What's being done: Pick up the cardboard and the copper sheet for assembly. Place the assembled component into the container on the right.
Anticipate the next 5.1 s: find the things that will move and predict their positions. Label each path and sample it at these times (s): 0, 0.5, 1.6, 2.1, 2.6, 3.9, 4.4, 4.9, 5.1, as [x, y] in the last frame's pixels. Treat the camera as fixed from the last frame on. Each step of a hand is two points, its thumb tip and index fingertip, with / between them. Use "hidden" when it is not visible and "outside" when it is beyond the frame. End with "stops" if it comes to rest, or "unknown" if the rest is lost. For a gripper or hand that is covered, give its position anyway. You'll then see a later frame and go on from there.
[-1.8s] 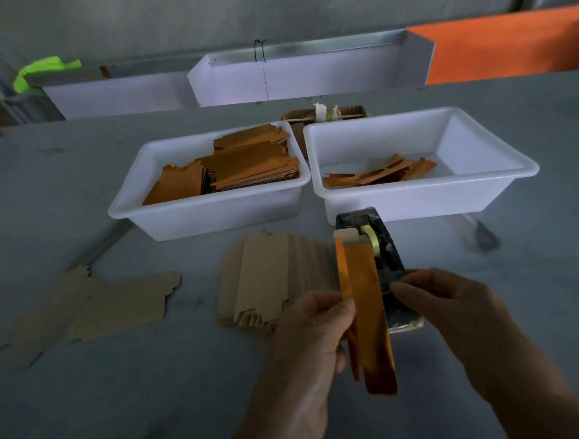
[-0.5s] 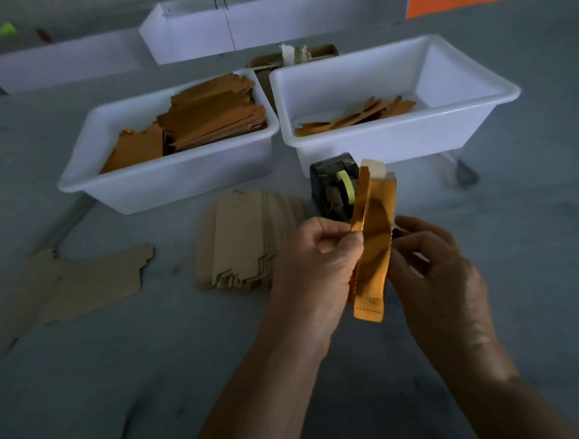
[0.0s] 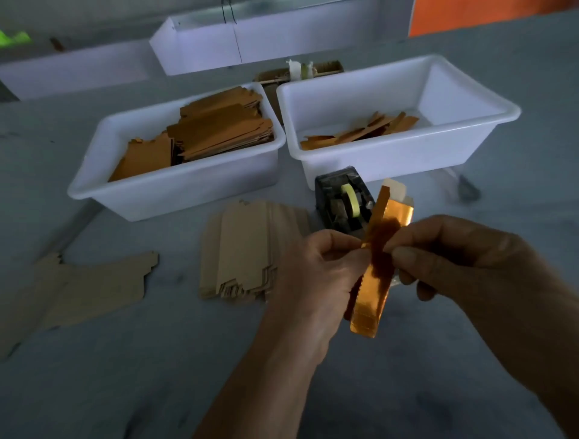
copper foil carton: [379, 260] [381, 268] [380, 266] [372, 146] [365, 127] stops
copper foil carton: [243, 246] [243, 246] [243, 246] [243, 246] [252, 243] [286, 251] [278, 241] [275, 234] [291, 251]
left hand: [375, 245]/[377, 251] [376, 249]/[389, 252] [365, 237]/[380, 249] [271, 229]/[255, 222] [285, 271]/[269, 231] [260, 250]/[259, 262] [243, 257]/[244, 267] [264, 248]/[262, 259] [282, 267]/[288, 266]
right hand: [410, 267]/[380, 251] [384, 256]/[382, 193] [377, 256]/[382, 218] [372, 125]/[379, 120] [381, 106]/[384, 83] [299, 279]/[308, 255] [296, 277]/[316, 235] [334, 283]/[316, 259] [322, 278]/[311, 264]

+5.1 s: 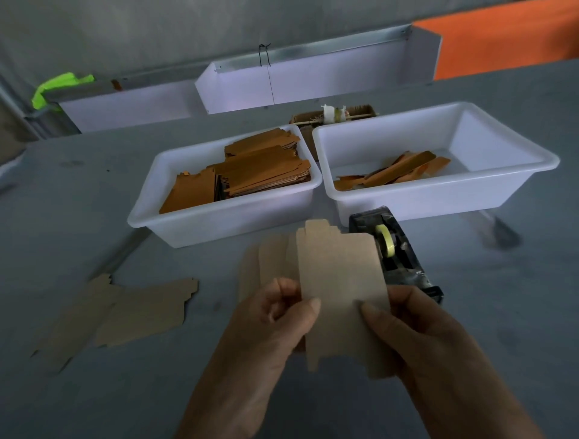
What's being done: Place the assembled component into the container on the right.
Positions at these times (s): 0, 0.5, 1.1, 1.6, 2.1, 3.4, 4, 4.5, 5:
copper foil carton: [342, 297] [337, 305] [342, 301] [362, 331] [365, 293] [413, 291] [410, 295] [404, 290] [408, 290]
left hand: [329, 310]/[331, 307] [345, 299]/[342, 298] [353, 287]/[365, 309] [361, 309]/[368, 308] [339, 351]/[337, 300] [386, 286]/[381, 289] [382, 289]/[387, 301] [380, 285]/[388, 297] [389, 289]/[395, 298]
right hand: [367, 322]/[353, 306] [355, 323]/[358, 312] [344, 324]/[338, 305] [361, 315]/[345, 317] [344, 308]/[335, 300] [418, 242]/[403, 247] [410, 279]/[407, 291] [429, 280]/[414, 288] [429, 300]/[442, 318]

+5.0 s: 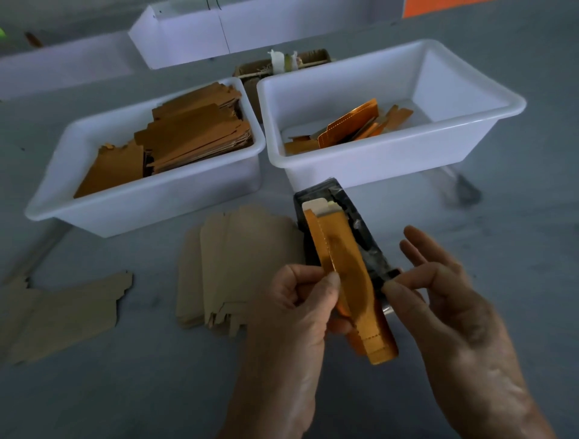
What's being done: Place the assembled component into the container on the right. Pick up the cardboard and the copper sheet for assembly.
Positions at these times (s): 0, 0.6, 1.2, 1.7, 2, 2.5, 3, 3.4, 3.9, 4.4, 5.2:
copper foil carton: [347, 279] [320, 253] [355, 273] [340, 271] [333, 272] [333, 274] [336, 274] [341, 270] [329, 256] [329, 114] [358, 128]
copper foil carton: [252, 253] [252, 253] [252, 253] [252, 253] [252, 253] [252, 253] [252, 253] [252, 253] [252, 253] [251, 268] [238, 255]
left hand: [335, 271]/[341, 282] [312, 247]/[313, 250] [347, 258]/[347, 262] [338, 256]/[343, 260] [338, 253]/[341, 253] [338, 258]/[348, 255] [341, 256]/[348, 266] [334, 254]/[347, 270] [311, 244]/[332, 244] [293, 340]/[275, 282] [278, 292]/[256, 308]
right hand: [377, 282]/[391, 302] [348, 275]/[352, 290] [344, 276]/[352, 286] [355, 281]/[327, 261] [346, 282]/[324, 252] [330, 270]/[348, 234] [324, 264]/[346, 241] [325, 261]/[348, 240] [313, 258]/[321, 237] [333, 101]/[333, 103] [297, 231]/[293, 228]

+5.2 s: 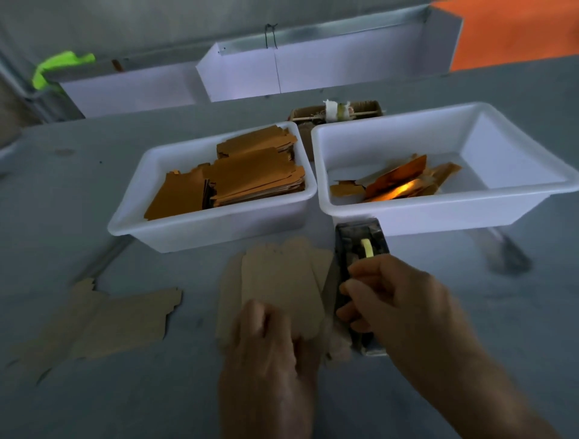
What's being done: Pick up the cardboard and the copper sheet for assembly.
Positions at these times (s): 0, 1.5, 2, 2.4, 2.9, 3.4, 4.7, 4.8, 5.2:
copper foil carton: [281, 291] [309, 333] [306, 326] [309, 354] [328, 366] [334, 354] [338, 346] [342, 347] [366, 348]
left hand: [319, 337]/[298, 349] [312, 338]/[313, 323] [317, 340]/[316, 343] [309, 341]/[323, 349] [323, 348]/[326, 357] [323, 344]/[331, 344] [323, 328]/[334, 342] [324, 329]/[333, 343] [349, 328]/[354, 341]
right hand: [345, 282]/[342, 280] [322, 362]/[319, 338] [325, 353]/[316, 351] [317, 367]/[324, 338] [324, 347]/[310, 337] [325, 338]/[314, 333] [402, 305]/[401, 307] [398, 308]/[394, 317] [382, 305]/[379, 316]

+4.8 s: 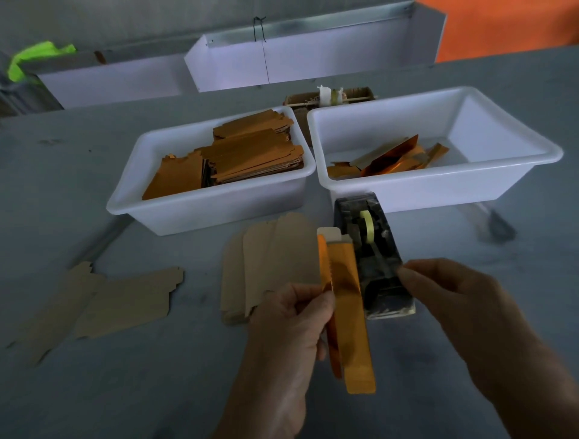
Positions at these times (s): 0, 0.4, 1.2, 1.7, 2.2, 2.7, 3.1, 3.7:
copper foil carton: [346, 309] [370, 308] [363, 295] [379, 280] [386, 283] [376, 297] [379, 298] [386, 293]
left hand: [330, 289]/[339, 302] [354, 287]/[359, 298] [353, 289]/[360, 296] [368, 266]/[369, 269] [379, 274]/[384, 274] [379, 287]/[384, 283] [384, 292]/[392, 285] [369, 285]/[389, 293]
right hand: [399, 269]/[396, 275] [383, 267]/[380, 277] [386, 293]/[389, 305] [387, 297]/[389, 306] [403, 301]/[397, 293] [382, 299]/[372, 245] [369, 292]/[380, 229] [370, 289]/[387, 232]

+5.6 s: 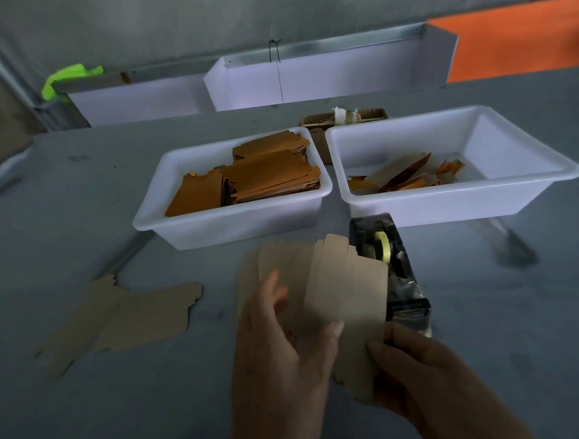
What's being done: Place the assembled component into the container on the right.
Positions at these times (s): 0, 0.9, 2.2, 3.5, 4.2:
copper foil carton: [345, 312] [353, 320] [393, 329] [364, 333] [387, 321]
left hand: [347, 320]/[299, 264] [360, 308]/[365, 332] [382, 374]/[382, 344] [354, 316]/[359, 325] [377, 307]/[385, 316]
right hand: [358, 345]/[345, 353] [372, 346]/[361, 332] [382, 335]/[362, 319] [414, 294]/[404, 296] [413, 292]/[402, 297]

